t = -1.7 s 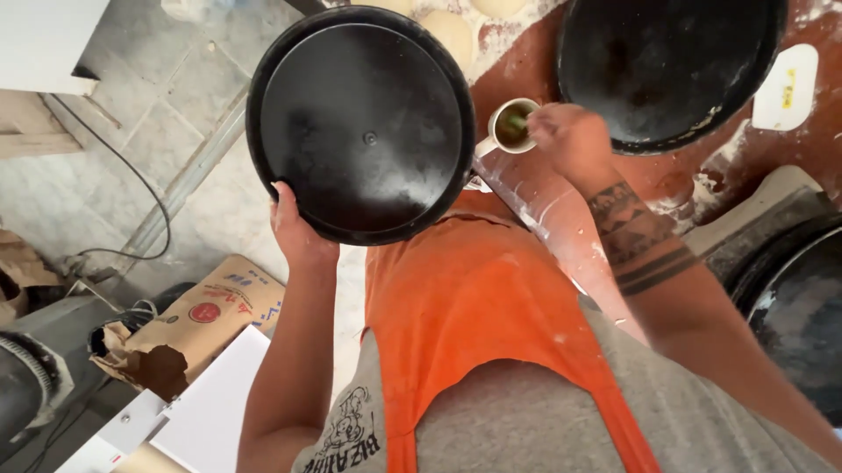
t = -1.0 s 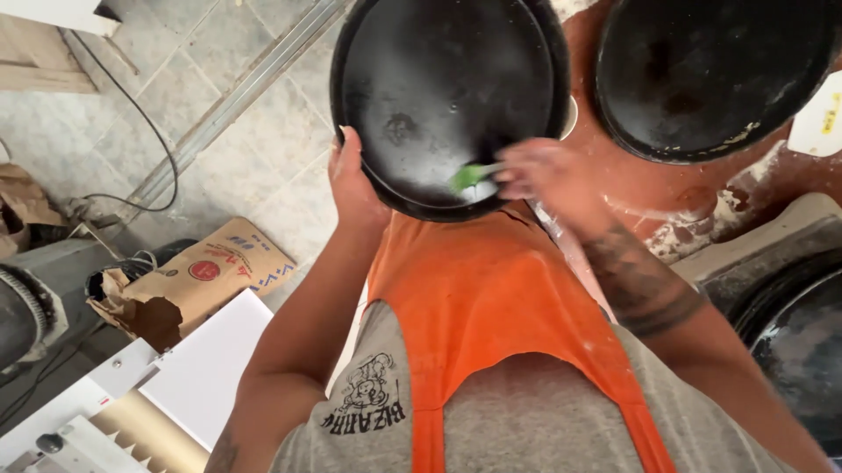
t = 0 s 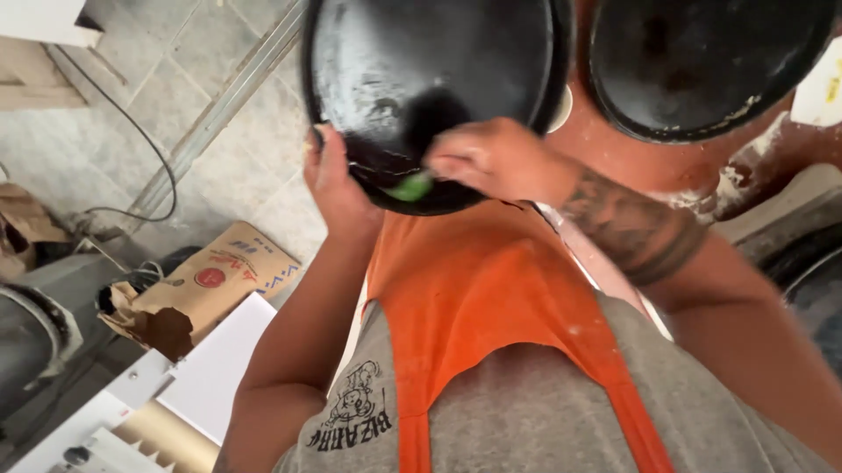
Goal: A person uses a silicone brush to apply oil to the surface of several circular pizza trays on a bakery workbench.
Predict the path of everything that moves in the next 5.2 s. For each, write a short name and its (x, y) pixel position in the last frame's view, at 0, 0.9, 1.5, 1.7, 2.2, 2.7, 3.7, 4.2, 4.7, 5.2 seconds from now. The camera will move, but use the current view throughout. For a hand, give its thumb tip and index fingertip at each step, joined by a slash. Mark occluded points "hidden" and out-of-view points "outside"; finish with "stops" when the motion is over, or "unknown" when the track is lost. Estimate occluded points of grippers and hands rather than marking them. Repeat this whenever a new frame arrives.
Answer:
green silicone brush with clear handle: (429, 177) (581, 104) (550, 48) (425, 18) (556, 62) (563, 53) (445, 39) outside (601, 20) outside
round black pizza tray: (438, 76) (399, 92) (444, 99) (459, 94) (451, 95) (439, 82) (466, 90) (470, 84) (458, 75) (490, 88)
left hand: (324, 125)/(336, 121) (306, 144)/(312, 126) (344, 139)/(355, 119) (364, 132)/(376, 119) (353, 138)/(360, 149) (335, 115)/(344, 109) (358, 130)/(367, 143) (372, 120)/(386, 145) (347, 112)/(359, 139) (394, 122)/(405, 126)
right hand: (442, 163)/(438, 166) (598, 103)/(586, 101) (583, 43)/(565, 55) (457, 28)/(443, 20) (585, 63)/(570, 74) (570, 77)/(559, 86) (476, 65)/(461, 69) (487, 19)/(470, 44) (610, 26)/(610, 40) (558, 33)/(539, 10)

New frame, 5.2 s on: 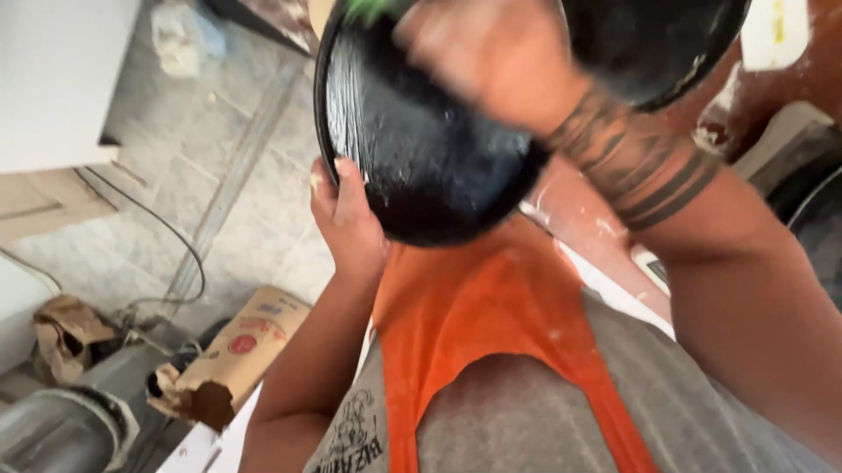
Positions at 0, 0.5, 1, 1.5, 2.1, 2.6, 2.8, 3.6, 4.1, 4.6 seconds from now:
green silicone brush with clear handle: (388, 8) (459, 211) outside (820, 444) (772, 360) (738, 314) (724, 273) (494, 111) (500, 118) (504, 120)
round black pizza tray: (442, 108) (472, 78) (743, 162) outside stops
round black pizza tray: (647, 24) (647, 24) (647, 24) (647, 24) (647, 24) (640, 1) outside (287, 148) (288, 190) (363, 148)
left hand: (339, 162)/(352, 163) (399, 125)/(400, 124) (742, 138)/(711, 134) outside/(840, 269) (536, 22)/(499, 20) (537, 2)/(529, 13) outside (248, 222)/(247, 216) (281, 240)/(267, 239) (347, 179)/(340, 176)
right hand: (453, 51)/(434, 36) (476, 188)/(458, 197) outside outside/(826, 461) (806, 389)/(784, 372) (773, 338)/(735, 319) (764, 290)/(728, 277) (493, 114)/(494, 102) (498, 119)/(495, 110) (497, 117)/(496, 109)

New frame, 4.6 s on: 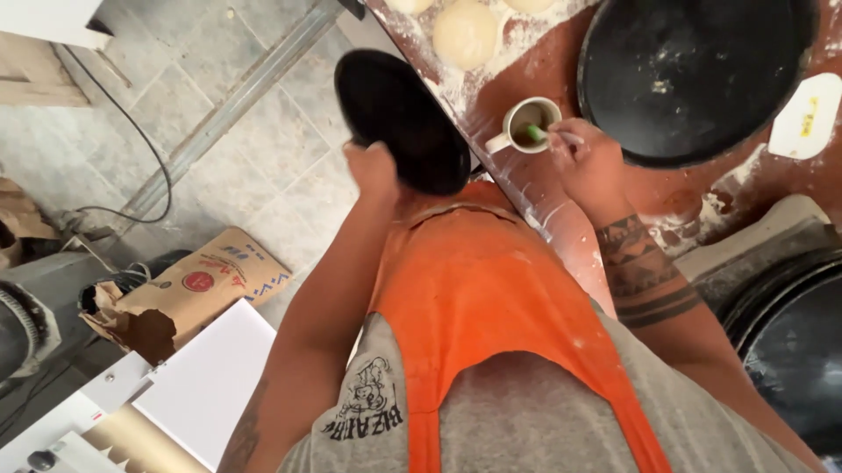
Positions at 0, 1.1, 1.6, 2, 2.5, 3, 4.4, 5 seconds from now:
green silicone brush with clear handle: (555, 137) (585, 126) (569, 67) (561, 9) (571, 23) (563, 120) (383, 108) (521, 54)
round black pizza tray: (401, 122) (369, 97) (444, 102) (469, 101) (482, 101) (361, 51) (414, 110) (403, 90)
left hand: (375, 148)/(367, 143) (314, 171)/(298, 154) (374, 171)/(361, 147) (383, 168)/(371, 125) (385, 166)/(373, 127) (298, 153)/(286, 126) (344, 125)/(359, 127) (331, 114)/(342, 108)
right hand: (550, 131)/(550, 124) (605, 119)/(598, 121) (591, 61)/(573, 67) (565, 15)/(565, 28) (595, 21)/(576, 34) (585, 117)/(571, 119) (409, 95)/(417, 133) (443, 175)/(435, 183)

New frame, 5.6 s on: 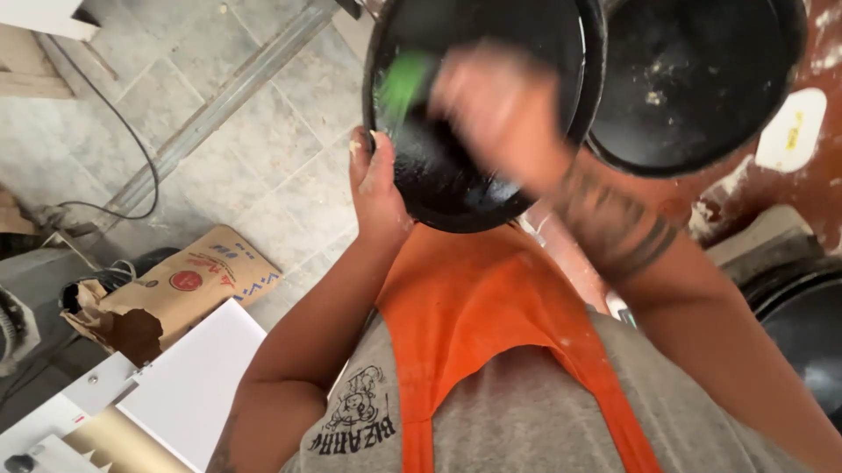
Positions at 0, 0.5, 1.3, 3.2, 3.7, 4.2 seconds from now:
green silicone brush with clear handle: (429, 79) (565, 88) (432, 114) outside outside (816, 418)
round black pizza tray: (484, 95) (430, 87) (476, 81) (789, 288) outside outside
left hand: (381, 128)/(387, 130) (329, 143)/(334, 123) (355, 131)/(361, 115) (751, 213)/(723, 211) (729, 219)/(705, 216) (597, 59)/(569, 64)
right hand: (454, 73)/(445, 76) (578, 95)/(566, 115) (469, 114)/(458, 103) outside outside (831, 459)/(835, 449)

